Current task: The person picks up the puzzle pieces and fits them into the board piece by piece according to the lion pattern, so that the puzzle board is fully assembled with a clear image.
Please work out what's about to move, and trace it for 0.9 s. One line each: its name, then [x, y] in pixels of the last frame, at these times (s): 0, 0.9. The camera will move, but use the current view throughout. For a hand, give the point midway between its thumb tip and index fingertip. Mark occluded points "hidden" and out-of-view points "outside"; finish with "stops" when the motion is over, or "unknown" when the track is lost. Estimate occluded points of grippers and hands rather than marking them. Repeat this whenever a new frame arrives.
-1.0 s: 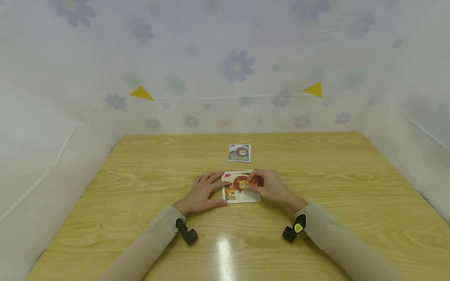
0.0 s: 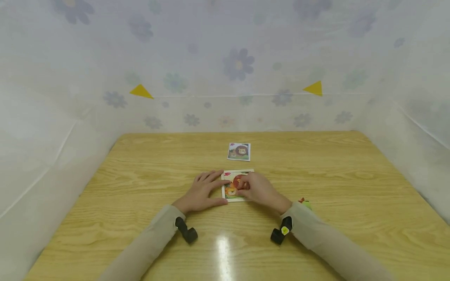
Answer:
right hand: [239, 193] [251, 192]

